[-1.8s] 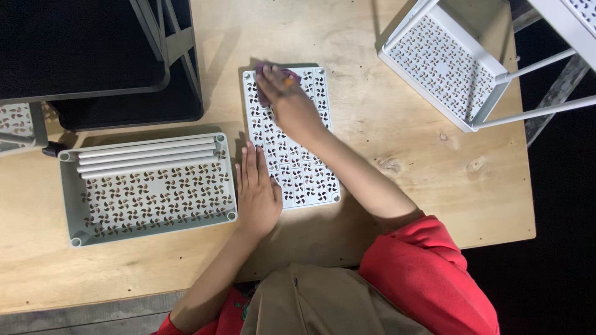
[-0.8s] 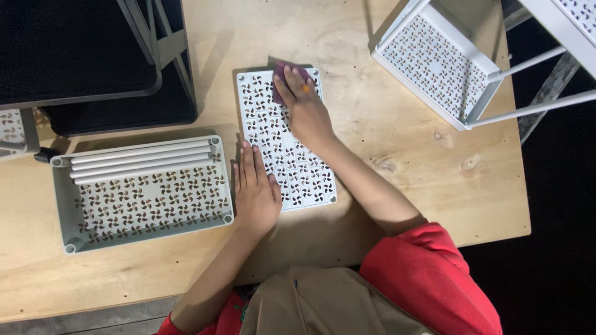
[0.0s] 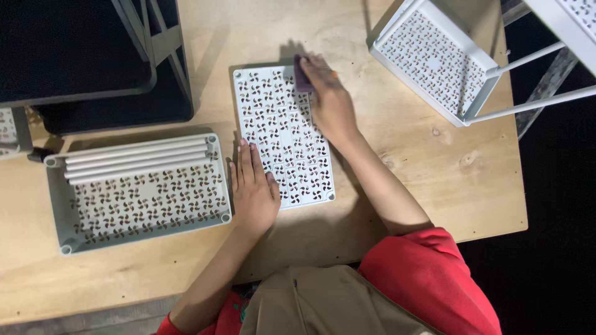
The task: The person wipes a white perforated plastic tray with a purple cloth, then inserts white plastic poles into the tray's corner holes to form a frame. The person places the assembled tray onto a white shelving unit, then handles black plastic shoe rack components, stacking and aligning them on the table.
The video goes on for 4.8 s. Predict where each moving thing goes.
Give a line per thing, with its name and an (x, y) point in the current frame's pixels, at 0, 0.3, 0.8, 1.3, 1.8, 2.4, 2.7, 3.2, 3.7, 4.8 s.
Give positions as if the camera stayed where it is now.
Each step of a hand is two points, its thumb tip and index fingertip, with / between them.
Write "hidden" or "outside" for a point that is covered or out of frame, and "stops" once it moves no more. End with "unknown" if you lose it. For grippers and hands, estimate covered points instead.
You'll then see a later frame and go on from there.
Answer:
purple cloth: (307, 73) (308, 91) (316, 159) (296, 99) (306, 157) (287, 99) (295, 144) (275, 106) (278, 151) (262, 159)
left hand: (269, 176)/(251, 147) (268, 175)/(250, 146) (266, 176)/(247, 146) (266, 174)/(248, 144) (265, 173)/(247, 144) (265, 174)/(247, 144) (266, 173)/(247, 145) (266, 172)/(244, 143) (265, 169)/(234, 145) (243, 173)/(228, 145)
right hand: (320, 90)/(304, 60) (313, 118)/(296, 86) (313, 179)/(303, 156) (306, 116)/(285, 81) (308, 177)/(294, 152) (283, 127)/(272, 91) (296, 167)/(282, 140) (291, 124)/(275, 92) (280, 171)/(264, 147) (273, 183)/(253, 164)

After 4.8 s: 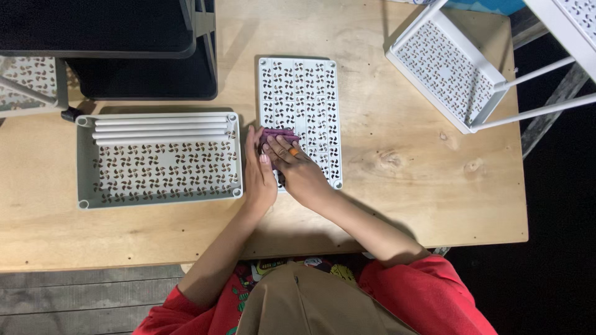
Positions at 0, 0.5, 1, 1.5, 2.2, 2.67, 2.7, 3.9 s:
purple cloth: (279, 145) (286, 193) (291, 151) (308, 153) (315, 169) (327, 154) (328, 159) (284, 115)
left hand: (262, 153)/(250, 127) (251, 150)/(248, 124) (263, 151)/(251, 126) (269, 156)/(250, 123) (269, 156)/(253, 123) (267, 155)/(253, 122) (267, 154)/(254, 122) (279, 194)/(265, 160)
right hand: (287, 169)/(270, 149) (304, 200)/(273, 197) (297, 175)/(279, 150) (318, 161)/(300, 144) (324, 181)/(307, 164) (330, 178)/(318, 152) (328, 182)/(318, 157) (295, 125)/(270, 105)

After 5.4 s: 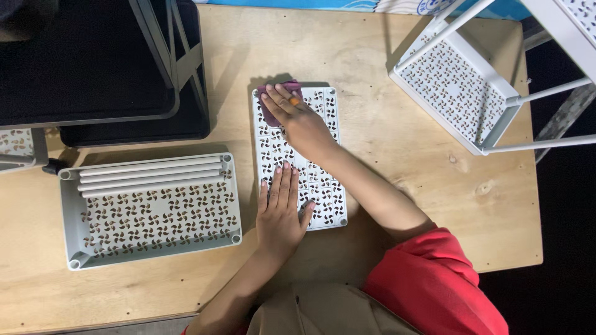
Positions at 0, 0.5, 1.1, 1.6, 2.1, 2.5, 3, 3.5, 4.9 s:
white perforated plastic tray: (299, 157) (299, 157) (299, 157) (299, 157) (299, 157) (292, 159) (290, 159) (306, 172) (312, 184)
purple cloth: (279, 102) (326, 105) (328, 188) (298, 208) (328, 193) (324, 197) (340, 204) (364, 197) (379, 207)
left hand: (311, 202)/(292, 171) (311, 202)/(292, 170) (306, 197)/(287, 166) (276, 191)/(274, 164) (273, 194)/(246, 169) (265, 204)/(248, 174) (332, 221)/(315, 183) (363, 245)/(347, 196) (332, 229)/(338, 223)
right hand: (291, 120)/(267, 95) (334, 127)/(316, 96) (327, 219)/(321, 185) (285, 232)/(286, 210) (332, 217)/(317, 185) (332, 215)/(320, 188) (346, 218)/(334, 188) (351, 201)/(352, 180) (374, 215)/(388, 185)

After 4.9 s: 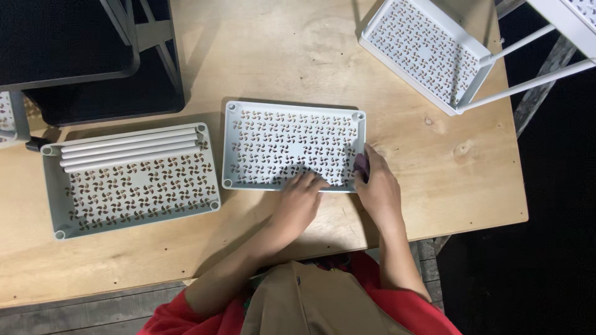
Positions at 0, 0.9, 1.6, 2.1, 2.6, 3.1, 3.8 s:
purple cloth: (361, 166) (358, 156) (375, 168) (396, 142) (397, 134) (390, 140) (390, 140)
left hand: (317, 192)/(323, 186) (269, 198)/(282, 193) (369, 169)/(364, 142) (383, 142)/(378, 123) (382, 149)/(385, 126) (311, 165)/(315, 140) (169, 172)/(166, 152)
right hand: (357, 174)/(368, 143) (358, 164)/(362, 134) (383, 161)/(382, 155) (408, 147)/(414, 131) (396, 150)/(409, 128) (331, 164)/(328, 145) (220, 167)/(208, 155)

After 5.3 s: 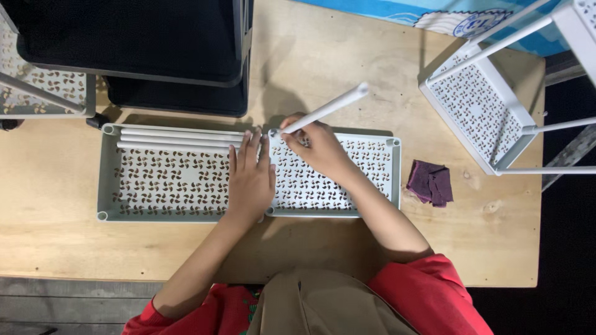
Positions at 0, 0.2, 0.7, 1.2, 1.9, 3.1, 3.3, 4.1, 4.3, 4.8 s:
white plastic pole: (323, 111) (301, 121) (282, 127) (276, 117) (283, 127) (288, 109) stops
white plastic pole: (186, 149) (186, 149) (186, 149) (186, 149) (186, 149) (186, 149) (186, 149) (195, 153) (257, 133) (304, 137)
left hand: (273, 164)/(266, 136) (280, 168)/(268, 135) (267, 165)/(262, 134) (270, 165)/(265, 137) (274, 155)/(273, 138) (197, 169)/(198, 148) (186, 167)/(190, 147) (200, 173)/(190, 154) (235, 194)/(230, 171) (293, 213)/(298, 210)
right hand: (283, 139)/(283, 129) (277, 135)/(274, 125) (274, 139)/(271, 131) (269, 141)/(276, 131) (276, 143)/(278, 133) (269, 165)/(263, 156) (238, 169)/(232, 161) (251, 174)/(248, 166) (274, 183)/(274, 171) (293, 194)/(295, 186)

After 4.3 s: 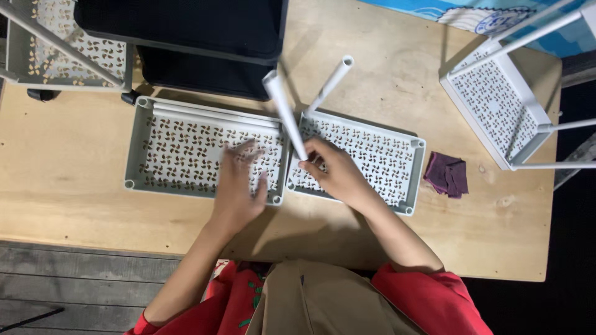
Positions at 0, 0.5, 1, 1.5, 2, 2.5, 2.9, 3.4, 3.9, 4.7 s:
white perforated plastic tray: (356, 163) (359, 164) (362, 159) (362, 159) (367, 176) (371, 190) (366, 161) stops
white plastic pole: (287, 116) (335, 120) (344, 127) (308, 181) (290, 184) (295, 181) (292, 185) (297, 192) (297, 187) (301, 187)
left hand: (262, 174)/(260, 151) (313, 199)/(318, 197) (279, 191)/(289, 171) (286, 178)/(290, 171) (285, 184)/(294, 168) (291, 180)/(297, 165) (298, 171)/(299, 140) (300, 169)/(293, 138) stops
right hand: (299, 166)/(300, 155) (320, 178)/(322, 170) (314, 181)/(310, 170) (298, 197)/(299, 185) (290, 194)/(299, 184) (292, 197)/(295, 181) (292, 198)/(294, 183) (303, 198)/(299, 186) (298, 198)/(299, 184) (296, 195)/(297, 188)

